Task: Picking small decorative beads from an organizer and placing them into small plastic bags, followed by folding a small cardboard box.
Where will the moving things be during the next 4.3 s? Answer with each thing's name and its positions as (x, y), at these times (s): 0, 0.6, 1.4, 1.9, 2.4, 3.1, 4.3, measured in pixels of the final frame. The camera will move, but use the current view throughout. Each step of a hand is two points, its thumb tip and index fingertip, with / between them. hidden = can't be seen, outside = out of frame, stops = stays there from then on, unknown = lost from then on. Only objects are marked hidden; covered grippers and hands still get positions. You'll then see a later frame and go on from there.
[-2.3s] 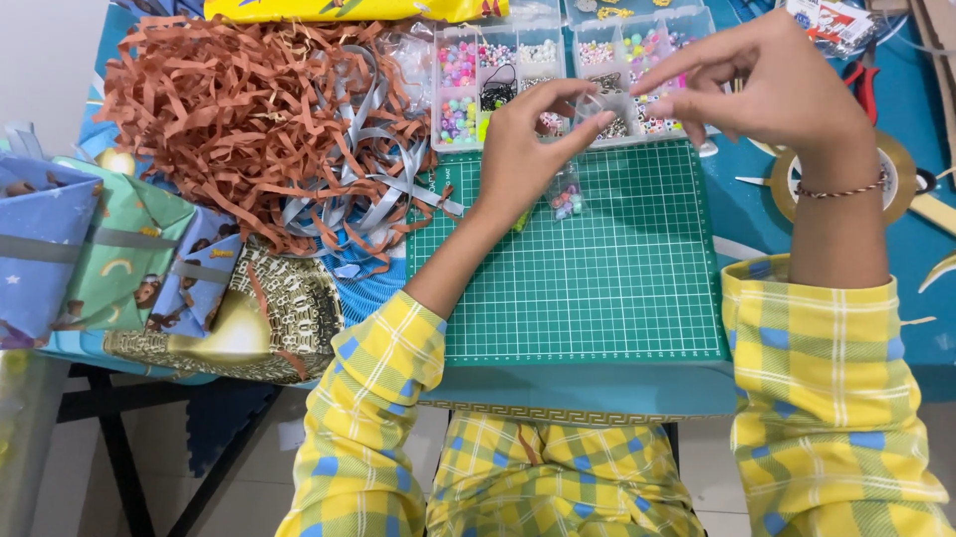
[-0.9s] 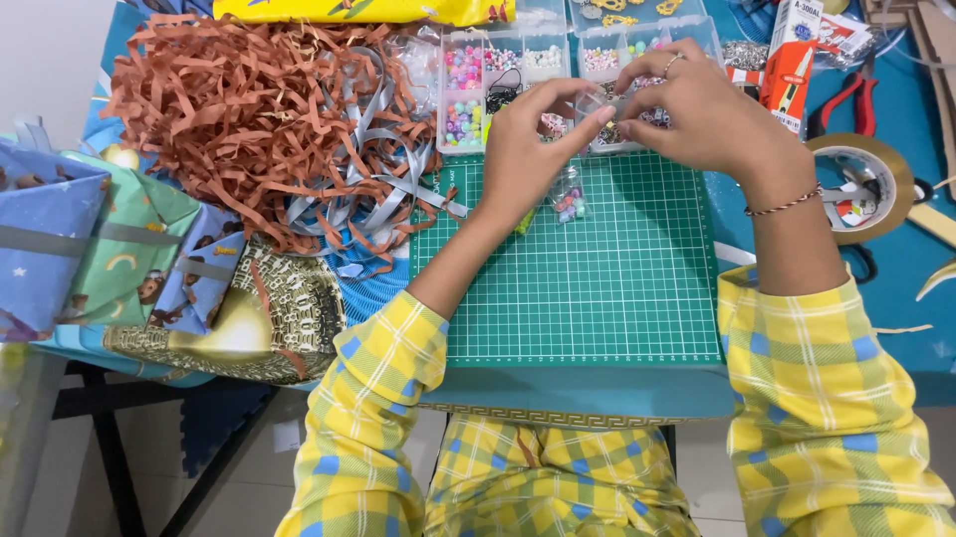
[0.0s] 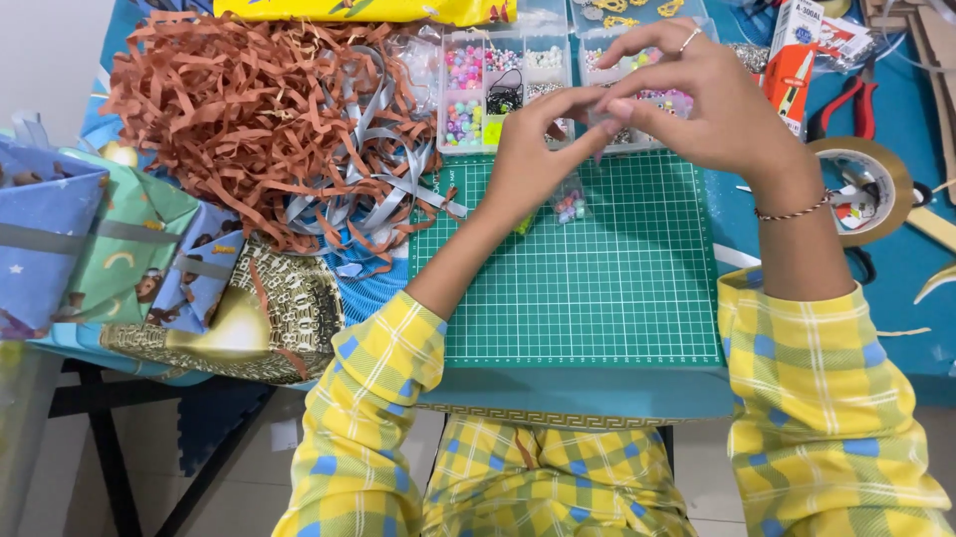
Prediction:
small clear zip bag of pink beads: (599, 125) (625, 112) (581, 80) (572, 81) (575, 97) (577, 94) (574, 101)
left hand: (620, 125)/(617, 97) (624, 139)/(633, 126) (582, 88)/(587, 68) (573, 86)/(580, 68) (579, 91)/(582, 87) stops
right hand: (613, 106)/(602, 108) (638, 65)/(647, 68) (589, 92)/(590, 85) (577, 97)/(584, 91) (588, 95)/(588, 94) (585, 99)/(581, 96) (582, 87)/(583, 113)

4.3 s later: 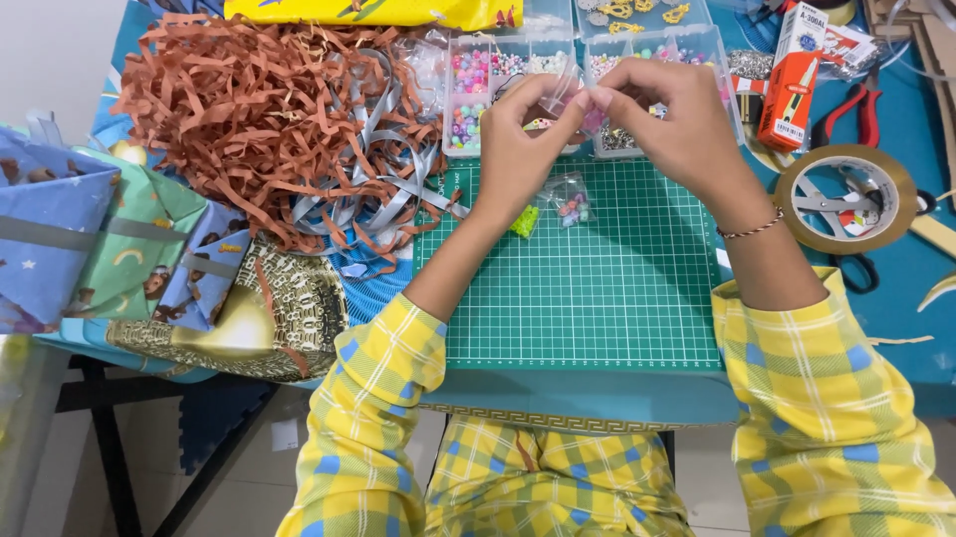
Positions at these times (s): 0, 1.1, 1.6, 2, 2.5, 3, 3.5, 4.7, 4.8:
small clear zip bag of pink beads: (580, 104) (594, 109) (603, 108) (604, 109) (593, 113) (596, 121) (595, 119) (600, 99) (599, 100)
left hand: (585, 94)/(590, 94) (597, 103)/(601, 95) (602, 108)/(603, 98) (599, 107)/(602, 102) (588, 102)/(584, 116) (585, 108)/(591, 112) (587, 109)/(586, 115) (607, 120)/(610, 69) (610, 121)/(612, 83)
right hand: (588, 91)/(589, 117) (597, 97)/(602, 87) (603, 85)/(605, 82) (607, 85)/(600, 80) (594, 108)/(594, 94) (597, 113)/(596, 105) (594, 115)/(596, 107) (618, 90)/(592, 64) (665, 41)/(641, 32)

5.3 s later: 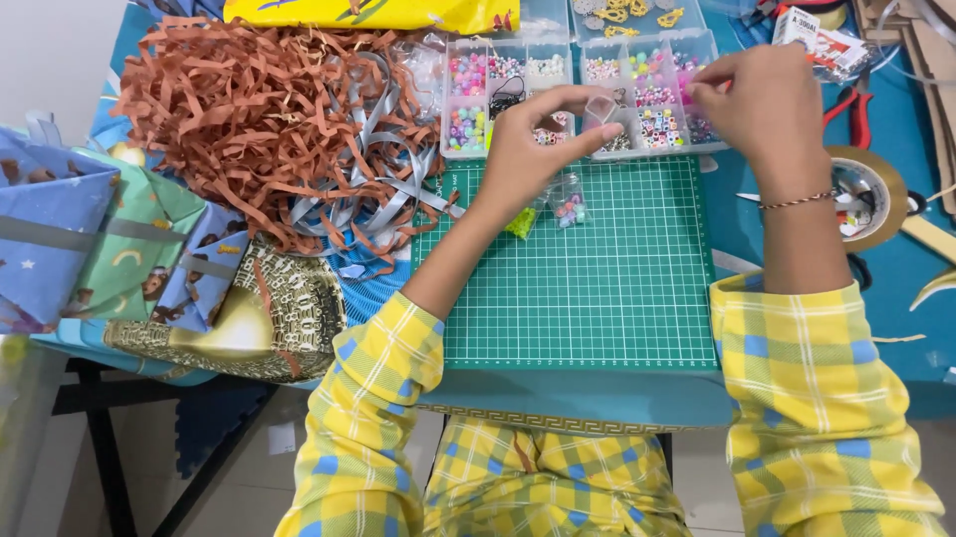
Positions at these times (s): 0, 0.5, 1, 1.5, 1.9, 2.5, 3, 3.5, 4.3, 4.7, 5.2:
left hand: (612, 131)/(607, 95) (615, 138)/(610, 95) (614, 128)/(611, 86) (624, 142)/(611, 91) (620, 141)/(610, 89) (617, 136)/(610, 85) (618, 137)/(614, 91) (618, 134)/(614, 96) (621, 139)/(613, 92) (621, 138)/(614, 98) (615, 138)/(627, 120)
right hand: (698, 81)/(698, 85) (689, 85)/(690, 87) (685, 53)/(692, 61) (617, 79)/(617, 76) (609, 88)/(608, 81) (647, 49)/(636, 54) (690, 93)/(686, 92) (690, 90)/(690, 93) (617, 89)/(609, 77) (629, 77)/(602, 76) (620, 85)/(629, 88)

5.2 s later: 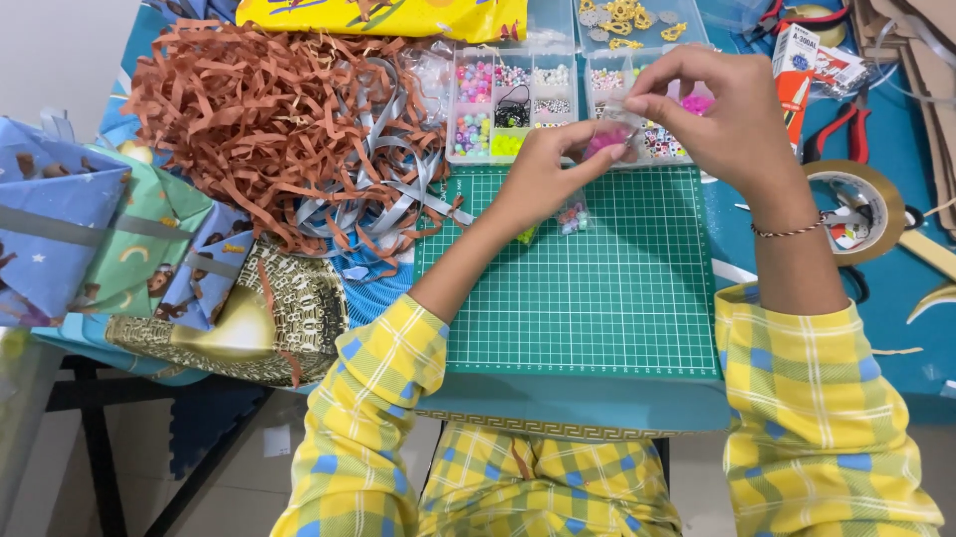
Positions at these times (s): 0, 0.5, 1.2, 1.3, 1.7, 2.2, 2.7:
small clear zip bag of pink beads: (609, 134) (619, 141) (611, 146) (607, 145) (599, 148) (597, 152) (588, 193)
left hand: (621, 149)/(632, 131) (624, 146)/(641, 146) (626, 146)/(631, 122) (613, 129)/(627, 121) (608, 128)/(617, 131) (605, 131)/(609, 138) (604, 170)/(595, 184)
right hand: (627, 97)/(635, 100) (622, 105)/(636, 94) (621, 116)/(626, 122) (620, 119)/(626, 121) (608, 125)/(615, 124) (611, 131)/(619, 132) (605, 189)/(607, 182)

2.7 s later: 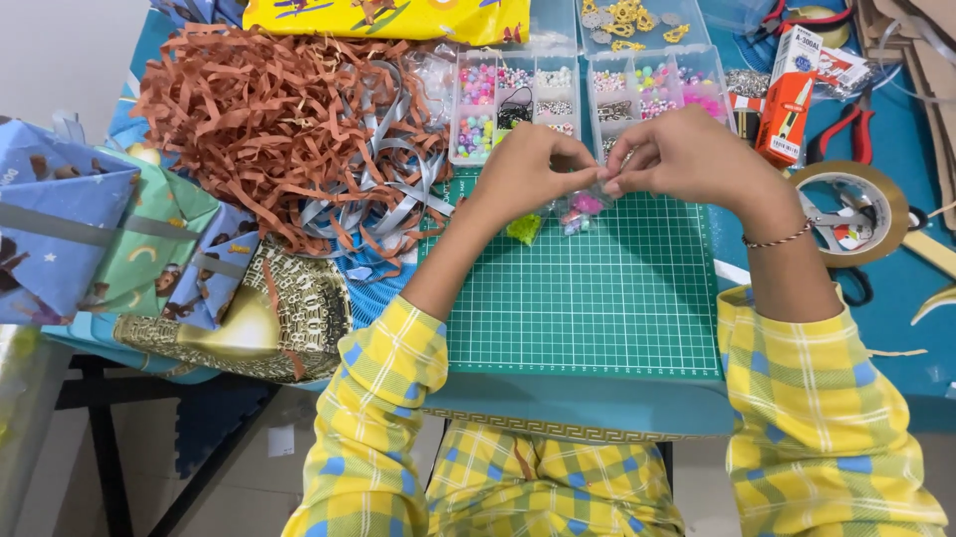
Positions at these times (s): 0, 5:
small clear zip bag of pink beads: (590, 195) (603, 242)
left hand: (606, 173)/(598, 186) (419, 281)/(439, 292)

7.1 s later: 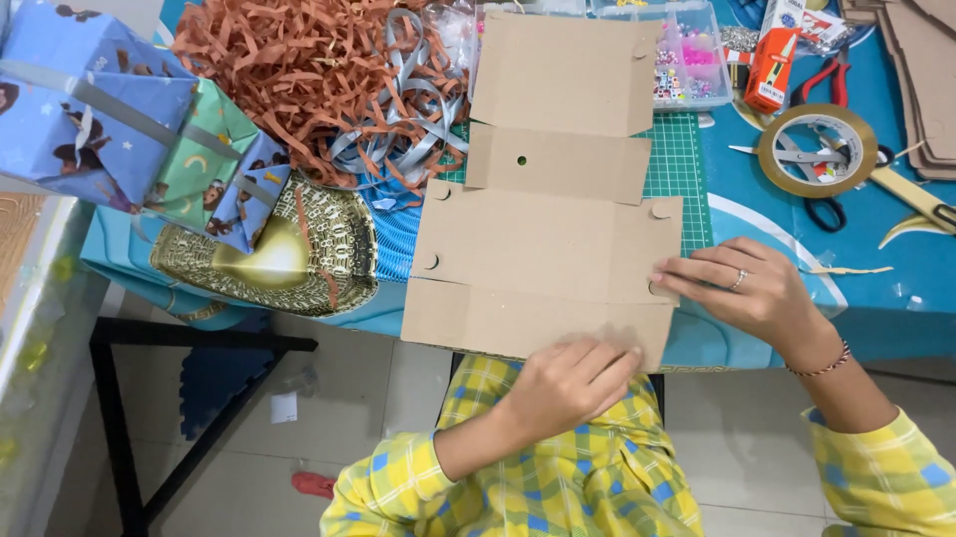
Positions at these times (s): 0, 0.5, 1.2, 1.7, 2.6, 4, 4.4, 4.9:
left hand: (632, 362)/(629, 356) (591, 262)/(585, 268) (598, 245)/(591, 266) (596, 248)/(586, 279) (598, 254)/(591, 280) (590, 268)/(586, 278) (591, 269)/(584, 277) (583, 253)/(585, 262)
right hand: (678, 273)/(657, 274) (646, 293)/(636, 288) (631, 278)/(616, 271) (625, 278)/(614, 276) (614, 279)/(609, 285) (633, 265)/(640, 280) (631, 265)/(627, 275) (639, 236)/(624, 245)

